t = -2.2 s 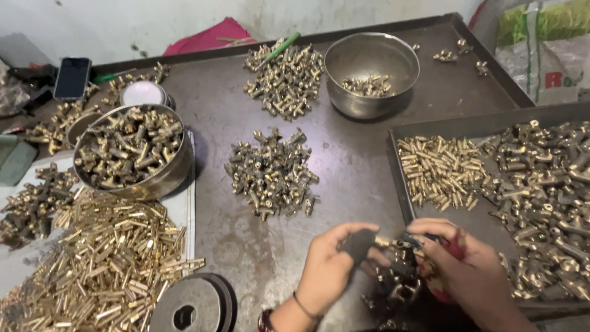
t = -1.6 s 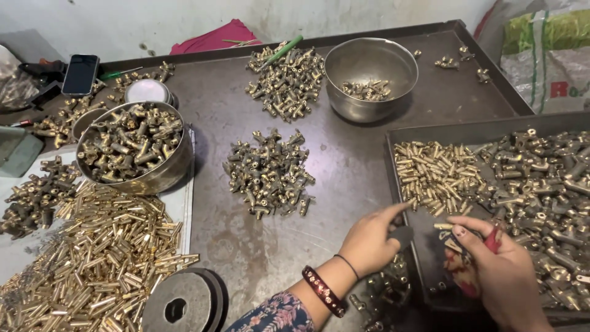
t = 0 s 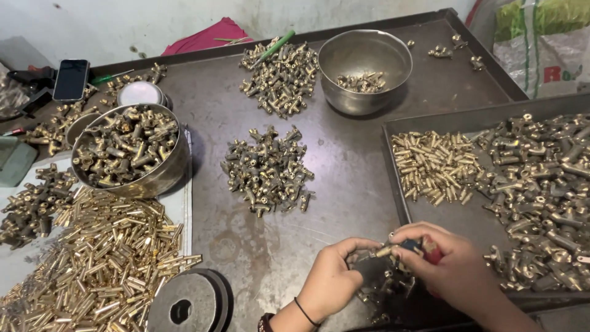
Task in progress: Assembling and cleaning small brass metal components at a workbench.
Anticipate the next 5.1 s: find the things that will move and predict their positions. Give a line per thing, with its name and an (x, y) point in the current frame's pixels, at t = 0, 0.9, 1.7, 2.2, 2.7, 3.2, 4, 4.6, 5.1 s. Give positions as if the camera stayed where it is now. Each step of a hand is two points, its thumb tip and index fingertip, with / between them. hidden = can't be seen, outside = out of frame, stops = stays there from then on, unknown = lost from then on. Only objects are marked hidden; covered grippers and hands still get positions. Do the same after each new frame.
red-handled tool: (432, 255) hidden (432, 202) (432, 249) (433, 269) (432, 210) (410, 250) (472, 214) (437, 196)
dark blue patterned cloth: (408, 253) hidden hidden (411, 247) (405, 263) (399, 258) (389, 250) (447, 221) (436, 231)
left hand: (372, 271)/(382, 248) (259, 188)/(252, 176) (372, 265)/(392, 241) (367, 265)/(383, 241) (379, 256)/(383, 264) (336, 248)/(346, 221) (343, 264)/(359, 229) (318, 205)/(324, 183) (361, 268)/(381, 246)
right hand: (400, 251)/(397, 238) (405, 308)/(386, 313) (453, 202)/(448, 201) (405, 257)/(400, 249) (404, 276)/(399, 259) (385, 248)/(394, 239) (381, 249)/(384, 245) (443, 207)/(441, 203) (443, 209)/(446, 201)

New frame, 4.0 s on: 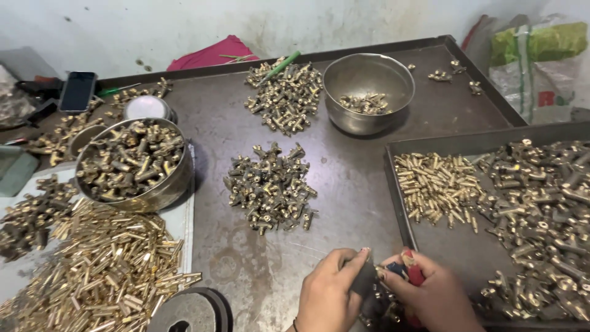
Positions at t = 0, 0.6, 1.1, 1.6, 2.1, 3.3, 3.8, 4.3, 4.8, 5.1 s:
red-handled tool: (415, 274) (478, 240) (442, 219) (471, 288) (433, 282) (423, 257) (415, 267) (481, 247) (430, 209) (429, 216)
dark blue patterned cloth: (394, 273) (453, 245) (442, 256) (427, 270) (405, 283) (400, 260) (398, 271) (442, 248) (430, 252) (422, 255)
small brass pin: hidden hidden hidden (399, 274) hidden (366, 264) hidden hidden hidden hidden
left hand: (347, 286)/(365, 251) (323, 224)/(330, 203) (366, 292)/(386, 270) (382, 279)/(390, 266) (381, 272)/(386, 275) (354, 272)/(357, 259) (361, 301)/(380, 263) (311, 189)/(312, 175) (375, 260)/(396, 243) (376, 268)/(392, 257)
right hand: (386, 272)/(389, 268) (449, 231)/(446, 227) (449, 233)/(451, 225) (411, 277)/(416, 261) (402, 273)/(398, 261) (391, 259)/(392, 245) (387, 274)/(388, 260) (448, 241)/(442, 233) (438, 222)/(435, 209) (432, 226)/(436, 217)

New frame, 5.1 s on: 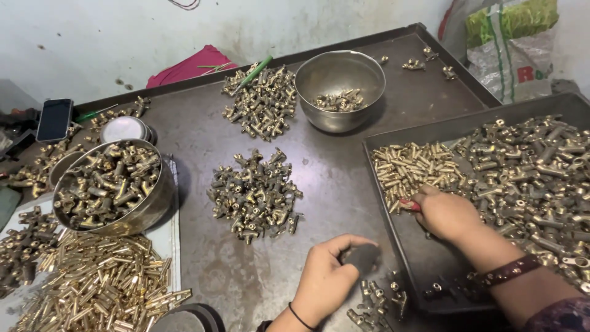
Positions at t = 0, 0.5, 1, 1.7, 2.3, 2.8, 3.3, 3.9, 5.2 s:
red-handled tool: (412, 206) (422, 253) (414, 290) (429, 267) (399, 258) (404, 250) (428, 202) hidden (443, 259)
dark blue patterned cloth: (404, 246) (390, 252) (383, 278) (381, 264) (379, 254) (384, 269) (390, 268) (398, 266) (411, 265)
small brass pin: hidden hidden hidden (328, 239) (349, 263) (336, 225) hidden hidden hidden
brass valve body: hidden hidden hidden hidden (360, 259) (341, 232) hidden hidden hidden
left hand: (361, 264)/(375, 251) (364, 259)/(373, 253) (363, 270)/(367, 276) (315, 258)/(320, 238) (342, 279)/(342, 262) (311, 243)/(328, 213) (322, 234)/(326, 201) (376, 269)/(381, 264) (369, 255)/(383, 252)
right hand: (416, 215)/(419, 205) (392, 255)/(392, 235) (391, 288)/(387, 267) (374, 295)/(371, 288) (375, 257)/(378, 248) (377, 253)/(374, 249) (429, 206)/(426, 197) (391, 276)/(387, 249) (407, 267)/(404, 254)

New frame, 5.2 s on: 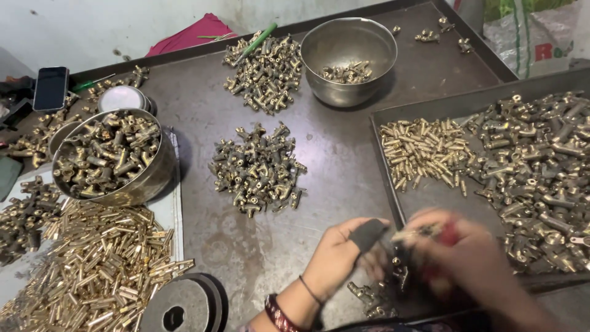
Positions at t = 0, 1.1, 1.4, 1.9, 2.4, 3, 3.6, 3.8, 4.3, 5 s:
red-handled tool: (448, 236) (442, 238) (441, 238) (432, 179) (413, 182) (442, 242) (424, 255) (462, 219) (423, 246) (414, 248)
dark blue patterned cloth: (415, 242) (388, 244) (413, 250) hidden hidden (409, 242) (388, 249) (428, 217) (413, 232) (391, 252)
small brass pin: hidden hidden hidden hidden hidden hidden hidden (354, 215) (329, 211) (358, 239)
left hand: (373, 231)/(387, 228) (350, 262)/(365, 239) (253, 193)/(250, 180) (366, 247)/(376, 226) (367, 231)/(376, 227) (369, 248)/(381, 232) (373, 260)/(380, 239) (343, 231)/(345, 216) (313, 235)/(323, 208) (347, 247)/(352, 235)
right hand: (411, 243)/(408, 230) (395, 248)/(390, 225) (408, 236)/(412, 214) (430, 182)/(426, 173) (421, 185)/(413, 175) (405, 239)/(407, 217) (392, 248)/(382, 236) (419, 235)/(402, 229) (370, 275)/(368, 269) (384, 246)/(387, 232)

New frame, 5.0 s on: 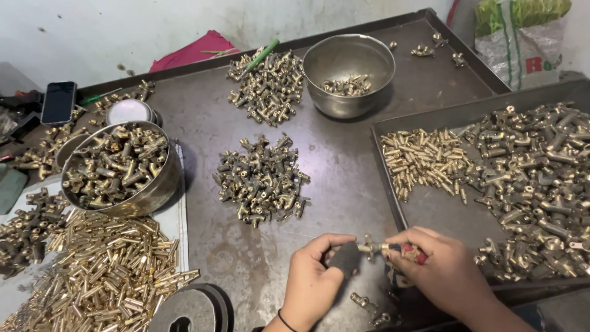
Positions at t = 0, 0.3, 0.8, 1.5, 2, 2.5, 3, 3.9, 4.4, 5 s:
red-handled tool: (417, 256) (417, 257) (427, 219) (437, 183) (441, 226) (418, 278) (421, 260) (426, 233) (414, 238) (542, 170)
dark blue patterned cloth: (395, 261) (393, 266) hidden hidden (395, 230) (376, 259) (387, 258) (403, 257) (395, 266) (508, 196)
small brass pin: hidden hidden hidden hidden (377, 235) (347, 220) (320, 207) (373, 247) hidden hidden
left hand: (350, 256)/(355, 244) (363, 263)/(365, 236) (252, 178)/(253, 157) (376, 257)/(378, 239) (369, 252)/(373, 233) (367, 260)/(375, 266) (311, 227)/(317, 205) (359, 269)/(364, 248) (362, 261)/(364, 235) (267, 196)/(270, 178)
right hand: (387, 254)/(390, 241) (383, 255)/(386, 243) (398, 308)/(388, 283) (442, 195)/(451, 190) (414, 227)/(407, 218) (387, 266)/(384, 250) (375, 270)/(369, 267) (395, 229)/(394, 236) (384, 238)/(382, 245) (508, 167)/(501, 164)

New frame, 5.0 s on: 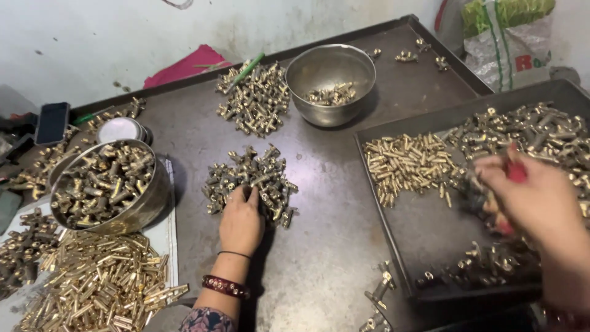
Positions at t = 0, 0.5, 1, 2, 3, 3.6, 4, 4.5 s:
red-handled tool: (515, 172) (433, 194) (422, 261) (413, 269) (412, 278) (449, 241) (429, 189) (430, 226)
dark blue patterned cloth: (487, 198) (444, 220) (386, 248) (388, 272) (386, 282) (421, 242) (416, 242) (410, 244)
left hand: (255, 208)/(257, 191) (337, 263)/(350, 237) (361, 262)/(368, 253) (374, 270)/(374, 237) (371, 295)/(370, 272) (239, 198)/(230, 183) (371, 290)/(386, 263) (357, 258)/(359, 233)
right hand: (484, 171)/(478, 168) (424, 207)/(434, 193) (398, 256)/(401, 232) (391, 285)/(377, 261) (395, 288)/(386, 268) (414, 247)/(414, 232) (421, 200)/(434, 188) (400, 225)/(396, 231)

